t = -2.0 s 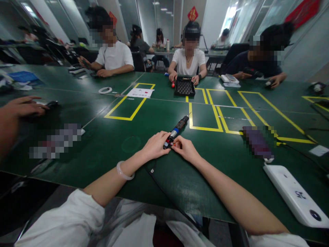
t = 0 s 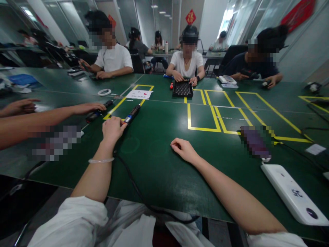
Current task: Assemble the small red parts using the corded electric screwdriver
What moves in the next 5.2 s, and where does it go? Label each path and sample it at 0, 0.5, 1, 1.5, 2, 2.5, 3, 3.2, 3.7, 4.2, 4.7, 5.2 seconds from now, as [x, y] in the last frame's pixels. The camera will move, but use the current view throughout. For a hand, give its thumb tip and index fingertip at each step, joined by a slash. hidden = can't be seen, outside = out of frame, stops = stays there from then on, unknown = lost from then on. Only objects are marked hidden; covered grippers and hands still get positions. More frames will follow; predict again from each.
corded electric screwdriver: [131, 116] [129, 119] [129, 119] [129, 119] [129, 119] [132, 117] [145, 120] [159, 124] [173, 132] [175, 130] [152, 120] [135, 116]
left hand: [127, 124]/[124, 124] [173, 139]/[176, 137] [174, 143]/[173, 144] [172, 143]/[172, 141] [155, 129]/[154, 124] [131, 130]/[127, 123] [147, 135]/[143, 125] [158, 141]/[157, 128] [169, 150]/[172, 136] [172, 146]/[172, 133] [148, 134]/[146, 122] [133, 128]/[129, 118]
right hand: [173, 146]/[171, 147] [172, 146]/[171, 140] [172, 145]/[173, 142] [173, 142]/[174, 141] [173, 143]/[173, 141] [172, 144]/[173, 142] [171, 144]/[172, 142] [172, 144]/[173, 142] [172, 148]/[172, 144] stops

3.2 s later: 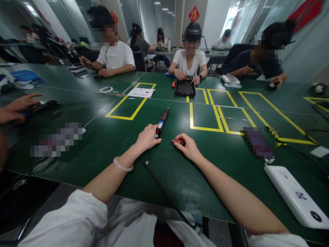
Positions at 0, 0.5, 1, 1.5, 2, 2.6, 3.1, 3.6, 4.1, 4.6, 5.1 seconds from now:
corded electric screwdriver: [162, 123] [177, 131] [179, 129] [155, 118] [138, 114] stops
left hand: [161, 140]/[159, 127] [172, 149]/[175, 135] [175, 145]/[174, 132] [150, 132]/[148, 121] [135, 126]/[132, 116] [151, 123]/[151, 124] [175, 140]/[178, 135] [176, 141]/[175, 144] [175, 142]/[175, 144] [175, 141]/[174, 142] [175, 143]/[174, 139]

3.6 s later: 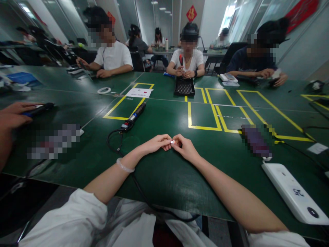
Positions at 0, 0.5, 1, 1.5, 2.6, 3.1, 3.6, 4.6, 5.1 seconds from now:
corded electric screwdriver: [134, 117] [134, 117] [134, 117] [134, 117] [134, 115] [146, 119] [173, 129] [175, 128] [158, 121]
left hand: [173, 141]/[172, 144] [173, 142]/[172, 144] [173, 141]/[171, 142] [172, 143]/[171, 139] [132, 129]/[129, 121] [148, 133]/[143, 124] [168, 147]/[170, 133] [172, 143]/[172, 131] [152, 135]/[152, 124]

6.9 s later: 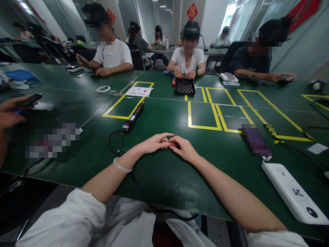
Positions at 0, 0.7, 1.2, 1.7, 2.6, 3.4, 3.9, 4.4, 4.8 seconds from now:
left hand: [171, 145]/[176, 136] [171, 141]/[170, 143] [172, 142]/[171, 140] [170, 143]/[170, 143] [169, 143]/[169, 145] stops

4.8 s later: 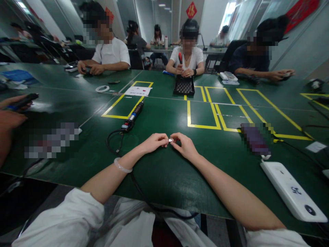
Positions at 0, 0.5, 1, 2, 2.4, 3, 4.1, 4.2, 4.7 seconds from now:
corded electric screwdriver: [132, 117] [132, 117] [135, 116] [170, 130] [170, 129] [173, 126] [127, 112] stops
left hand: [170, 141]/[168, 146] [142, 126]/[137, 115] [139, 131]/[135, 120] [168, 147]/[171, 131] [169, 147]/[171, 131] [169, 142]/[169, 128] [125, 124]/[121, 115] [125, 124]/[120, 114] [139, 121]/[136, 120]

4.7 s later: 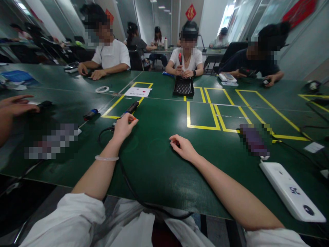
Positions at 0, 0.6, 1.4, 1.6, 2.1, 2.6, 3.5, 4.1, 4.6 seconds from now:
corded electric screwdriver: [129, 112] [129, 112] [129, 112] [129, 112] [129, 112] [129, 112] [133, 115] [169, 128] [172, 130]
left hand: [139, 121]/[136, 121] [169, 140]/[174, 136] [169, 144]/[170, 143] [169, 145]/[169, 143] [170, 146]/[169, 141] [160, 132]/[160, 130] [137, 128]/[131, 120] [165, 144]/[166, 131] [166, 147]/[169, 133]

